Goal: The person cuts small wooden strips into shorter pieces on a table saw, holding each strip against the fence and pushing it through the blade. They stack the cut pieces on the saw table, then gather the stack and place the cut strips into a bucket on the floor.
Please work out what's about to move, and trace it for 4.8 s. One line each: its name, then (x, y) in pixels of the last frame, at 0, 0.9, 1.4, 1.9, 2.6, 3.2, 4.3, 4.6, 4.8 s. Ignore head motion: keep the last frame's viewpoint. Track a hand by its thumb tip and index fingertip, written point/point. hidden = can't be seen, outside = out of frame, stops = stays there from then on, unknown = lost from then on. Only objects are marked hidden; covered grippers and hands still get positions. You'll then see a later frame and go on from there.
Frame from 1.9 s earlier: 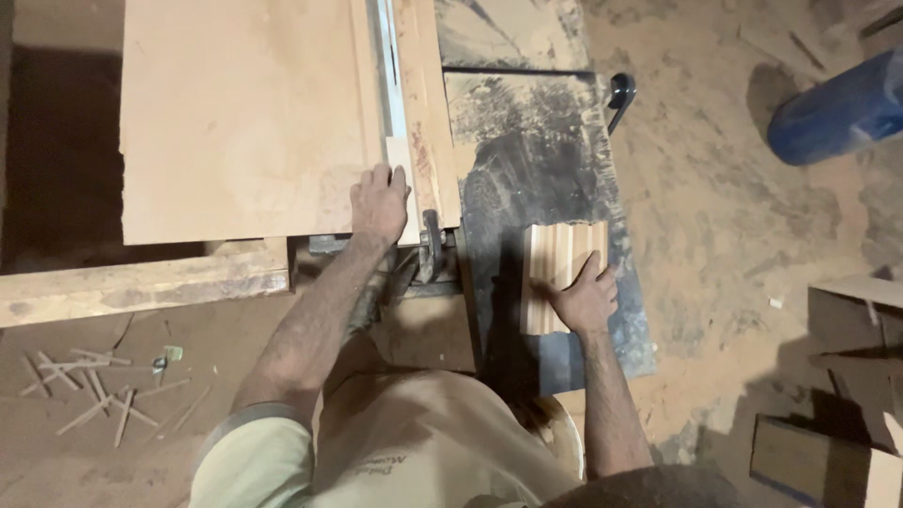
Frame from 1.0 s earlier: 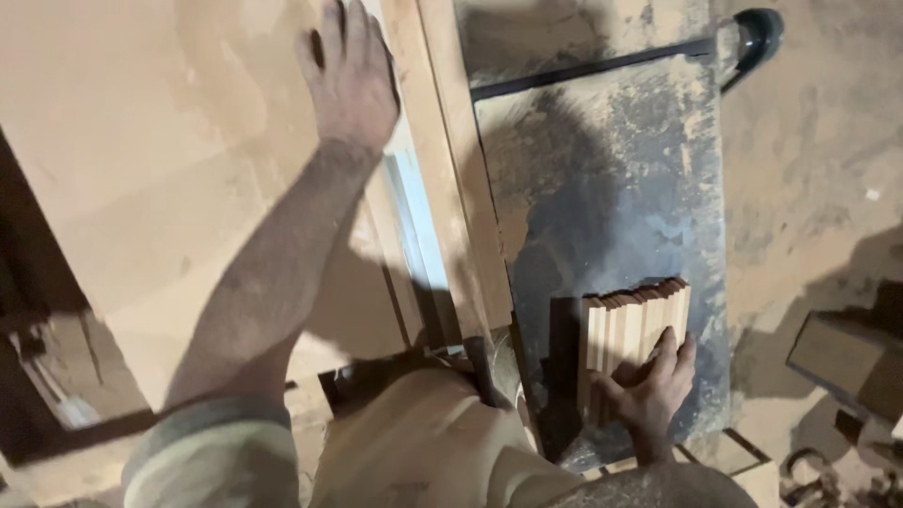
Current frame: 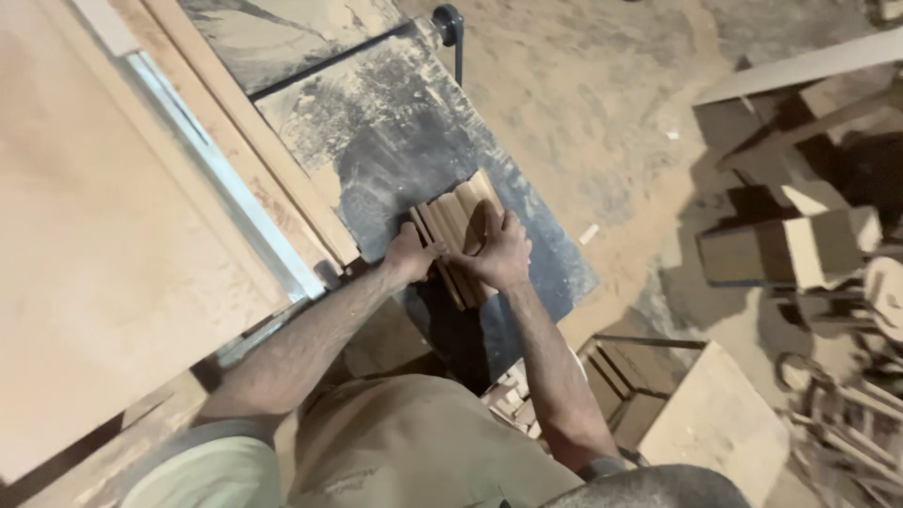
stack of wooden strips: (467, 233) (477, 232) (487, 250) (465, 242) (452, 214) (450, 212) (463, 236) (453, 232) (451, 226)
pale wooden strip: (436, 257) (239, 231) (155, 88) outside (72, 33) (72, 33) hidden hidden hidden
pale wooden strip: hidden hidden hidden hidden (405, 226) (269, 231) (166, 95) (128, 39) (96, 15)
left hand: (442, 249)/(419, 240) (274, 236)/(254, 212) (211, 164)/(190, 136) (102, 24)/(92, 23) (399, 203)/(398, 204) (264, 224)/(254, 215) (153, 86)/(140, 67) (140, 41)/(113, 16) (379, 201)/(357, 211)
right hand: (445, 258)/(487, 203) (455, 257)/(492, 200) (471, 288)/(503, 223) (446, 279)/(490, 219) (430, 239)/(470, 186) (427, 236)/(463, 183) (442, 271)/(485, 213) (434, 265)/(482, 205) (430, 258)/(475, 198)

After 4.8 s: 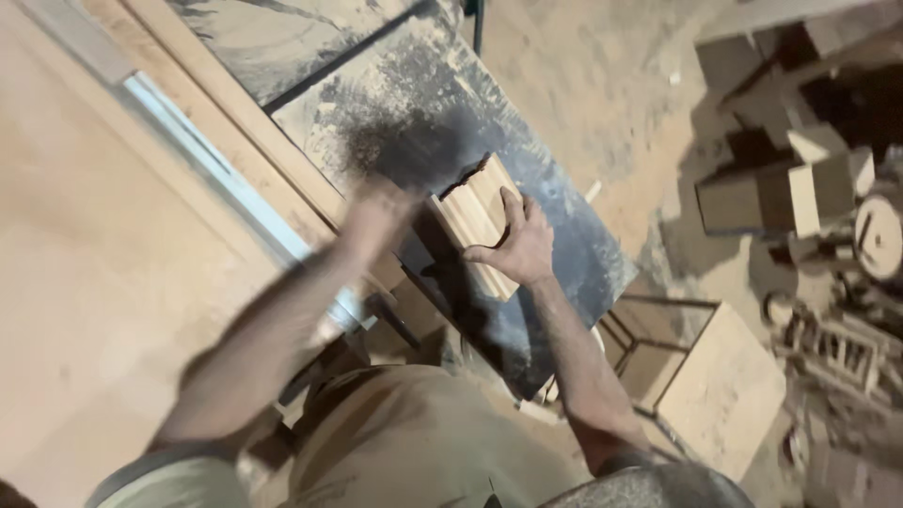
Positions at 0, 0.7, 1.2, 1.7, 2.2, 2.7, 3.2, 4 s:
stack of wooden strips: (484, 223) (471, 201) (481, 205) (492, 221) (479, 217) (563, 209) (508, 239) (511, 232)
pale wooden strip: hidden (263, 239) (297, 243) (220, 168) (103, 49) (104, 49) (104, 49) hidden
tan wooden strip: hidden hidden hidden hidden hidden hidden (483, 265) (308, 268)
left hand: (407, 202)/(383, 212) (247, 235)/(212, 213) (297, 238)/(273, 215) (223, 167)/(193, 140) (95, 12)/outside (333, 185)/(325, 172) (472, 233)/(451, 225) (302, 243)/(283, 223)
right hand: (465, 258)/(507, 191) (447, 226)/(486, 165) (459, 231)/(495, 171) (473, 254)/(505, 191) (460, 249)/(502, 184) (526, 219)/(585, 194) (487, 259)/(528, 207) (486, 251)/(526, 201)

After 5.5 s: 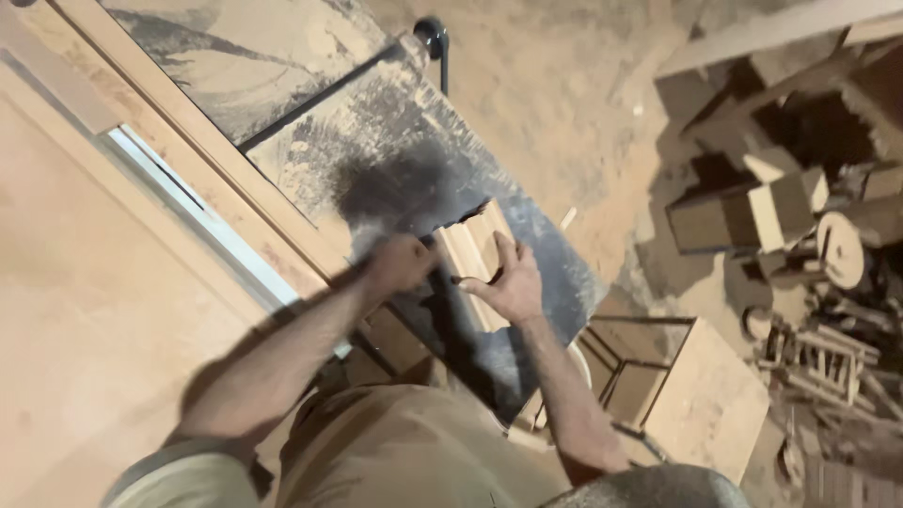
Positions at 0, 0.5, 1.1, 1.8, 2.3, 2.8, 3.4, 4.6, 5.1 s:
stack of wooden strips: (481, 261) (475, 249) (477, 248) (490, 260) (480, 256) (467, 242) (461, 224) (475, 244) (465, 241)
reddish-brown wooden strip: hidden (372, 227) (282, 282) (178, 195) (89, 105) (60, 83) (60, 83) hidden hidden
tan wooden strip: hidden hidden hidden hidden hidden (443, 261) (264, 286) (84, 95) (48, 80)
left hand: (431, 249)/(410, 246) (350, 229)/(343, 215) (275, 290)/(250, 262) (166, 195)/(141, 174) (60, 82)/(84, 71) (454, 250)/(429, 242) (243, 272)/(213, 253) (9, 70)/outside (461, 248)/(433, 241)
right hand: (459, 287)/(499, 234) (455, 269)/(483, 227) (458, 270)/(485, 222) (473, 294)/(503, 243) (461, 282)/(499, 234) (455, 270)/(483, 217) (442, 248)/(464, 200) (461, 275)/(487, 223) (453, 262)/(475, 217)

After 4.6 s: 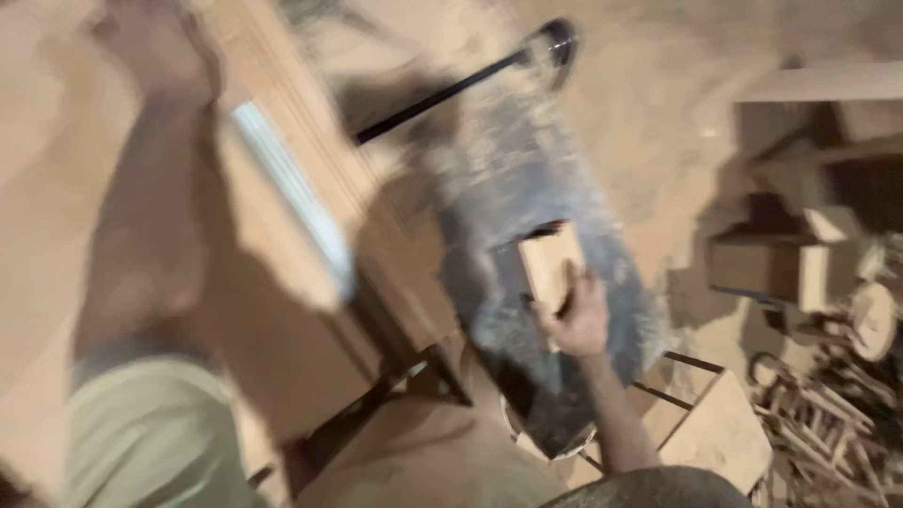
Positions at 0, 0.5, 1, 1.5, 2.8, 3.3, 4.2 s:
pale wooden strip: hidden (516, 272) (466, 262) (362, 279) (210, 67) stops
pale wooden strip: hidden hidden hidden hidden hidden (524, 281) (370, 300)
left hand: (138, 6)/outside (533, 272)/(504, 257) (442, 251)/(426, 224) (361, 273)/(339, 252) (368, 143)/(377, 135) (530, 271)/(507, 256) (359, 295)/(338, 272)
right hand: (531, 304)/(571, 259) (527, 289)/(561, 250) (523, 294)/(550, 261) (528, 298)/(558, 257) (541, 315)/(583, 275) (539, 306)/(572, 261) (537, 292)/(566, 250)

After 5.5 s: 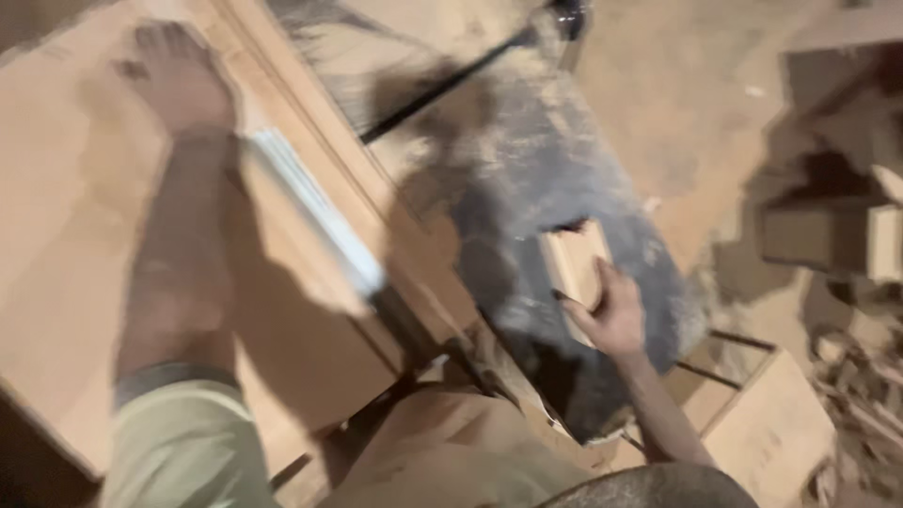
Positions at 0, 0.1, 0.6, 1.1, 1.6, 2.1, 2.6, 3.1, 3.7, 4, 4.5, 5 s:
stack of wooden strips: (578, 275) (578, 271) (561, 237) (551, 229) (561, 241) (577, 259) (570, 246) (568, 273) (562, 258) (567, 256) (576, 272) (566, 256)
pale wooden strip: (233, 78) (198, 51) (189, 49) (189, 49) hidden hidden hidden hidden hidden hidden hidden hidden
pale wooden strip: hidden hidden (543, 245) (456, 228) (376, 274) (328, 212) (234, 71) (219, 66) (219, 66) hidden hidden hidden
pale wooden strip: hidden hidden hidden hidden hidden hidden hidden hidden (371, 246) (373, 256) (335, 217) (247, 97)
left hand: (211, 35)/(173, 10) (180, 1)/outside (564, 240)/(540, 218) (431, 218)/(425, 210) (372, 274)/(356, 251) (329, 213)/(307, 181) (215, 35)/(190, 7) (545, 266)/(532, 249) (363, 258)/(334, 232) (371, 253)/(348, 237) (334, 218)/(312, 187) (241, 87)/(219, 63)
right hand: (567, 303)/(601, 259) (563, 300)/(601, 255) (546, 256)/(577, 214) (534, 246)/(564, 204) (546, 263)/(572, 223) (563, 284)/(589, 244) (554, 265)/(588, 229) (555, 299)/(588, 255) (547, 278)/(576, 236) (550, 275)/(580, 233) (566, 298)/(596, 254) (552, 283)/(588, 240)

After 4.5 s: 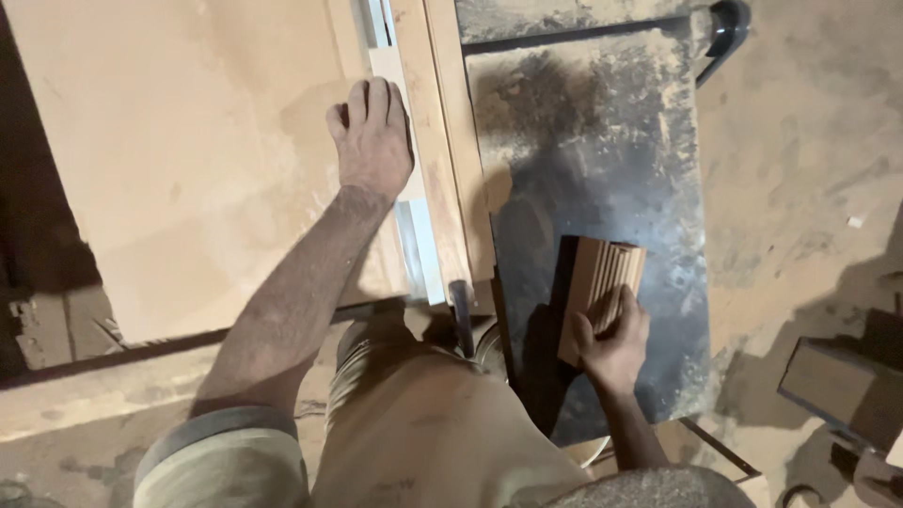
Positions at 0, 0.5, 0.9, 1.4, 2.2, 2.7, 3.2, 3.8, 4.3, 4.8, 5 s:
stack of wooden strips: (601, 296) (598, 276) (589, 267) (592, 290) (594, 271) (593, 291) (586, 300) (602, 283) (590, 268) (596, 270) (594, 280)
pale wooden strip: (397, 123) outside outside outside outside hidden hidden hidden hidden hidden hidden
reddish-brown wooden strip: hidden hidden hidden (568, 282) (414, 204) (392, 104) outside outside outside hidden hidden
reddish-brown wooden strip: hidden hidden hidden hidden hidden hidden hidden (558, 241) (404, 200) (410, 174) (399, 135)
left hand: (394, 127)/(388, 86) outside (513, 150)/(515, 128) (575, 271)/(563, 258) (412, 192)/(399, 158) (384, 108)/(376, 61) outside (573, 241)/(557, 217) (396, 183)/(383, 149) (409, 182)/(401, 144) (400, 141)/(391, 101)
right hand: (578, 317)/(630, 287) (571, 296)/(628, 270) (564, 280)/(637, 258) (562, 311)/(620, 280) (561, 310)/(592, 291) (560, 337)/(591, 313) (556, 343)/(584, 322) (551, 320)/(587, 305) (555, 304)/(577, 288) (562, 312)/(589, 297) (563, 320)/(590, 306)

